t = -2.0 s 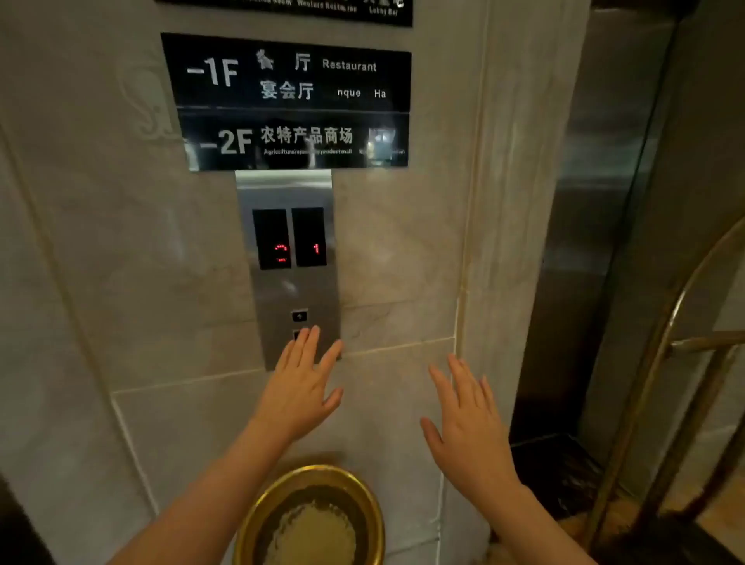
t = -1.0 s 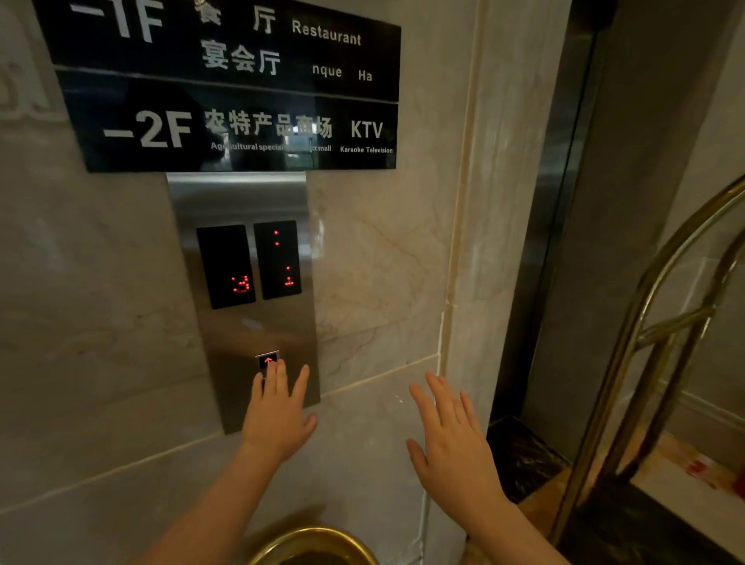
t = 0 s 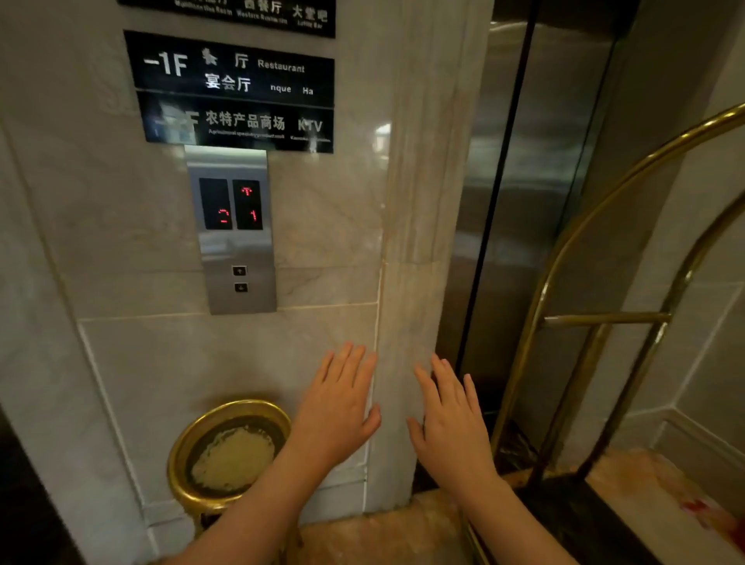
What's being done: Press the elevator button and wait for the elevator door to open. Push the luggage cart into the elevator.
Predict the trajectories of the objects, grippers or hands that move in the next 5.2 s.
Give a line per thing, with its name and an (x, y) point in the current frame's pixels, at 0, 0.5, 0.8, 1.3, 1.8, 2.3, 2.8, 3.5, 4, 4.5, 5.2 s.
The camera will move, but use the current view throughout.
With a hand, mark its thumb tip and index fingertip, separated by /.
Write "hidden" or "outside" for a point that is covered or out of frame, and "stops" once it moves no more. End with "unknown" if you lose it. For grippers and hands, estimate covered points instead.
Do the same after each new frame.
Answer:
brass luggage cart: (629, 373) (629, 373) (629, 373) (629, 373) (629, 373) outside outside outside outside outside (665, 301)
left hand: (375, 403)/(365, 359) outside/(499, 548) outside unknown
right hand: (405, 420)/(418, 367) outside/(616, 529) outside unknown

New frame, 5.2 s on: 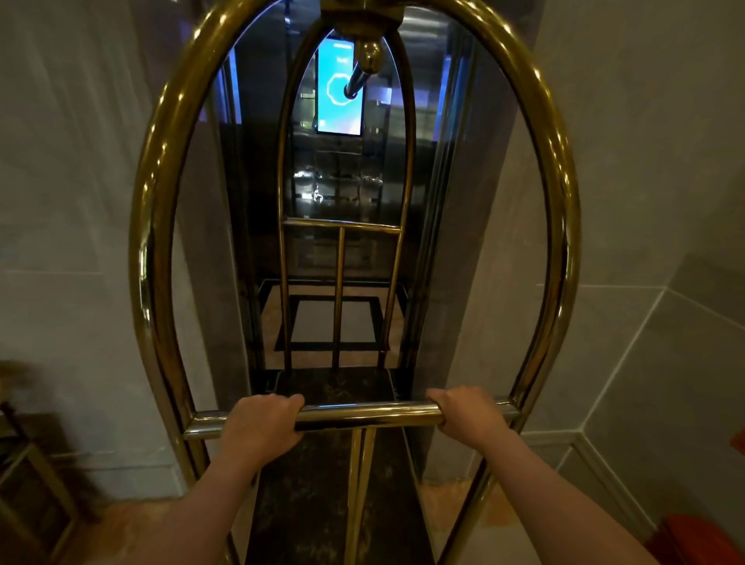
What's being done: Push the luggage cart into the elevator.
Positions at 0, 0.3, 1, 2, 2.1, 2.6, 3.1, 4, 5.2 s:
brass luggage cart: (349, 303) (348, 297) (345, 278) (344, 257) (344, 255) (343, 244) (343, 237) (344, 228) (343, 223)
left hand: (312, 419)/(302, 412) (311, 399)/(303, 389) (313, 348)/(307, 343) (314, 290)/(311, 286) (314, 285)/(312, 282) (315, 265)/(314, 264) (318, 251)/(320, 248) (322, 233)/(322, 232) (321, 223)/(320, 222)
right hand: (432, 414)/(426, 405) (425, 396)/(421, 390) (407, 348)/(404, 341) (392, 292)/(389, 289) (390, 288)/(387, 284) (386, 269)/(382, 265) (382, 255)/(380, 253) (376, 239)/(374, 235) (372, 226)/(371, 224)

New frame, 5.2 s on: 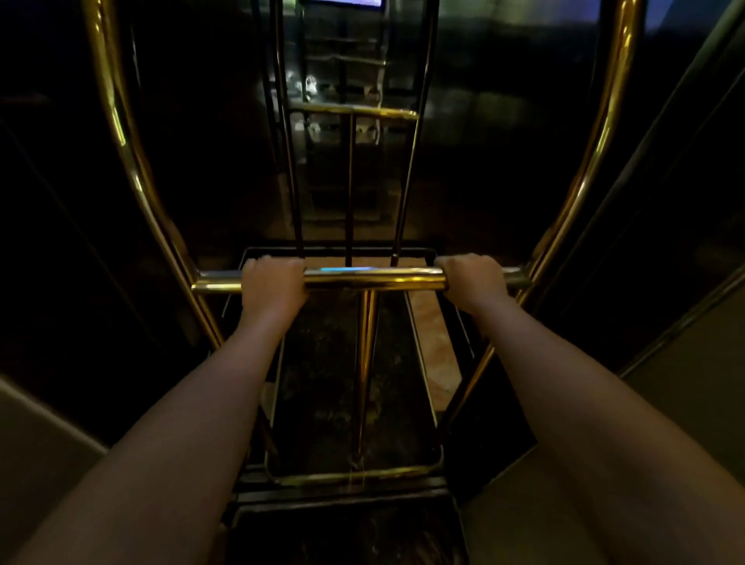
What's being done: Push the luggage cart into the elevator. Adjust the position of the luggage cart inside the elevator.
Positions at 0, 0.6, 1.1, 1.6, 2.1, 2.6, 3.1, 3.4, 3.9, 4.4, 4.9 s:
brass luggage cart: (357, 204) (363, 168) (357, 137) (355, 135) (359, 132) (354, 116) (356, 117) (355, 116) (358, 101) stops
left hand: (304, 285)/(299, 283) (305, 239)/(305, 234) (313, 208)/(312, 206) (317, 204)/(315, 203) (313, 207)/(312, 200) (241, 92)/(224, 75) (221, 65)/(203, 64) stops
right hand: (443, 282)/(439, 278) (431, 236)/(423, 230) (418, 212)/(412, 205) (415, 212)/(411, 205) (416, 211)/(412, 206) (414, 212)/(409, 204) (415, 213)/(411, 203) (435, 172)/(434, 148) (501, 89)/(503, 88) (500, 91)/(502, 92) (501, 91)/(503, 94)

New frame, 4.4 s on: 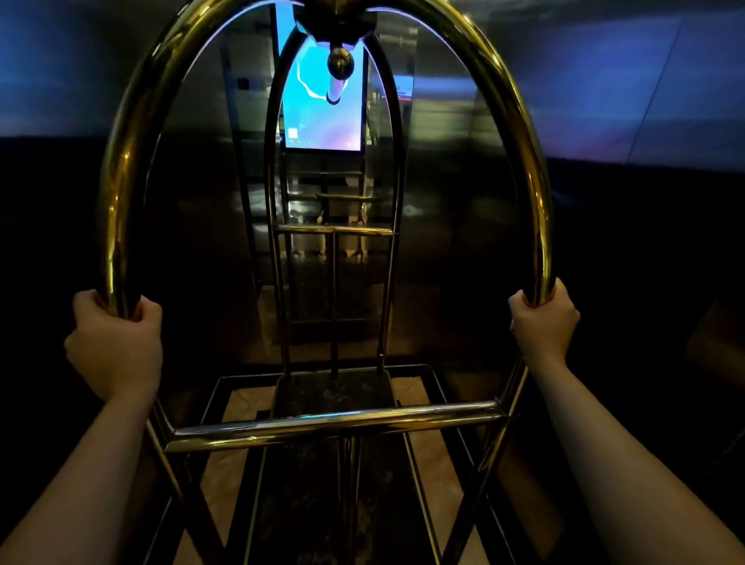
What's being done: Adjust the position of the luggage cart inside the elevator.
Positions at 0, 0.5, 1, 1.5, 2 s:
right hand: (520, 293)/(525, 299) (521, 292)/(525, 298) (521, 294)/(527, 299) (523, 293)/(530, 299) (510, 293)/(542, 286)

